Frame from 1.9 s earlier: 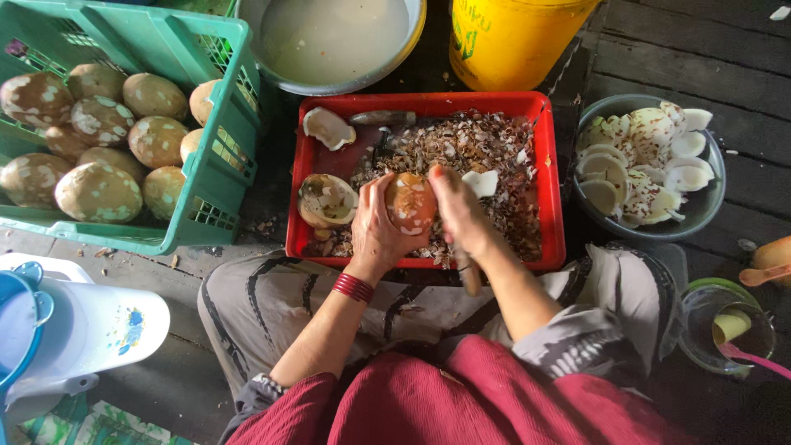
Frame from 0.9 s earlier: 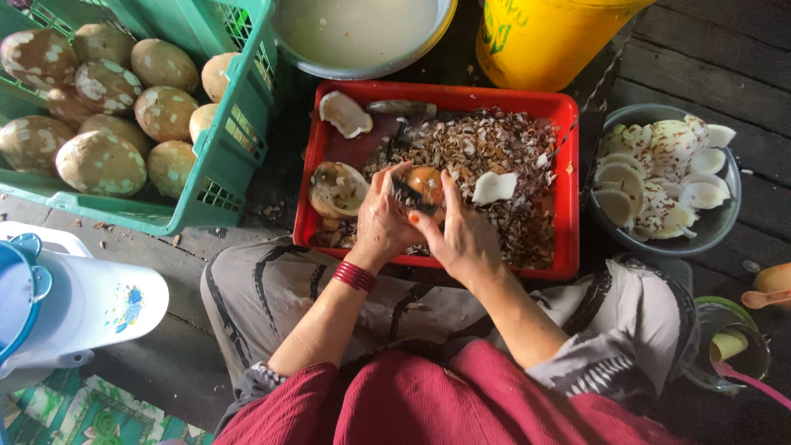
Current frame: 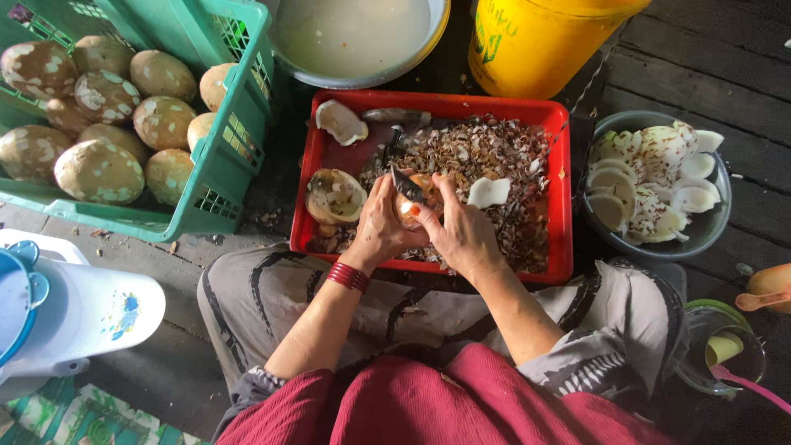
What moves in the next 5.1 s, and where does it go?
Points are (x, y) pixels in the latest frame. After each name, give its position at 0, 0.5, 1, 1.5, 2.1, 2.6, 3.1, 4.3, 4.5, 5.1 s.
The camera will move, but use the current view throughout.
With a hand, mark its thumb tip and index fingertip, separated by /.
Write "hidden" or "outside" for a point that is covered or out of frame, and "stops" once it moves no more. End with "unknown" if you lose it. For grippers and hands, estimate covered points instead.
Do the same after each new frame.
large wooden-handled knife: (439, 214) (466, 238) (474, 242) (440, 222) (462, 244) (469, 250) (444, 227) (467, 236) (441, 226) (446, 221)
left hand: (428, 229)/(410, 169) (423, 233)/(425, 183) (436, 244)/(388, 175) (432, 235)/(397, 164) (441, 231)/(402, 176) (436, 232)/(379, 175) (429, 239)/(394, 169) (433, 253)/(419, 180) (431, 245)/(411, 168) (431, 239)/(411, 167)
right hand: (417, 204)/(437, 178) (451, 163)/(441, 171) (448, 186)/(446, 204) (421, 216)/(442, 183) (449, 173)/(436, 192) (448, 186)/(442, 200) (418, 224)/(440, 182) (445, 183)/(450, 193) (425, 213)/(447, 180) (425, 205)/(445, 182)

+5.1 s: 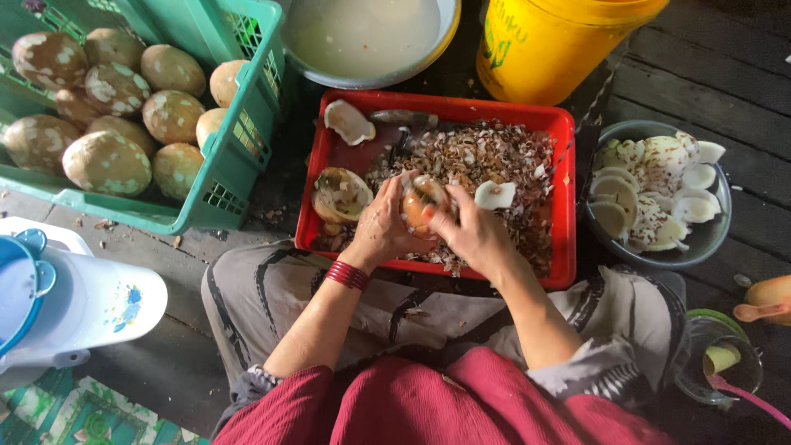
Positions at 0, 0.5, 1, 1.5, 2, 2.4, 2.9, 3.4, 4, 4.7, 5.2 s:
large wooden-handled knife: (451, 222) (479, 255) (455, 216) (537, 202) (543, 215) stops
metal prying tool with dark handle: hidden hidden hidden hidden hidden (475, 176) (443, 176) (443, 182) (443, 188) (393, 212) (440, 196)
left hand: (435, 240)/(418, 168) (437, 237)/(396, 186) (435, 248)/(417, 175) (438, 249)/(414, 173) (436, 246)/(402, 175) (435, 256)/(399, 166) (439, 243)/(408, 177) (439, 240)/(417, 180) (431, 248)/(432, 184) (433, 214)/(420, 172) (438, 233)/(413, 173)
right hand: (430, 207)/(450, 185) (448, 190)/(448, 188) (448, 203)/(456, 184) (515, 184)/(526, 163) (462, 236)/(466, 208) (470, 198)/(465, 195) (445, 185)/(434, 187) (436, 184)/(434, 194) (450, 192)/(435, 192) (415, 216)/(414, 195) (438, 196)/(435, 195)

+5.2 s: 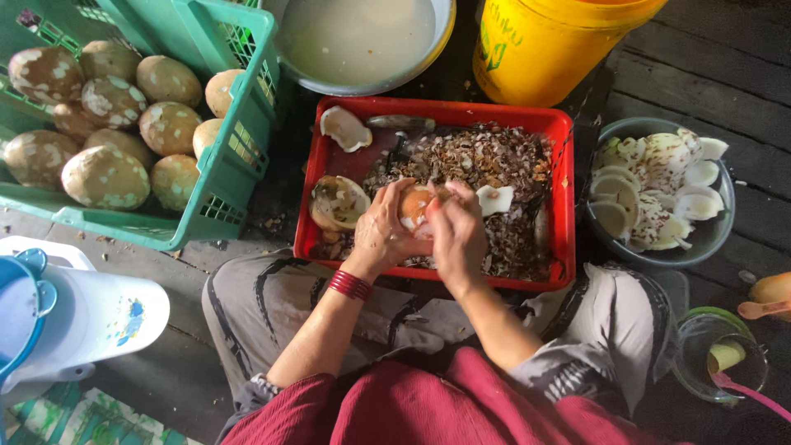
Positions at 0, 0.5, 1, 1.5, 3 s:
metal prying tool with dark handle: (438, 201) (447, 182) (450, 175) (406, 207) (401, 216)
left hand: (437, 238)/(410, 180) (431, 246)/(416, 188) (437, 247)/(414, 175) (433, 220)/(429, 179) (432, 216)/(417, 174)
right hand: (435, 202)/(433, 200) (433, 189)/(425, 183) (448, 192)/(439, 189) (420, 208)/(424, 195) (416, 221)/(420, 199)

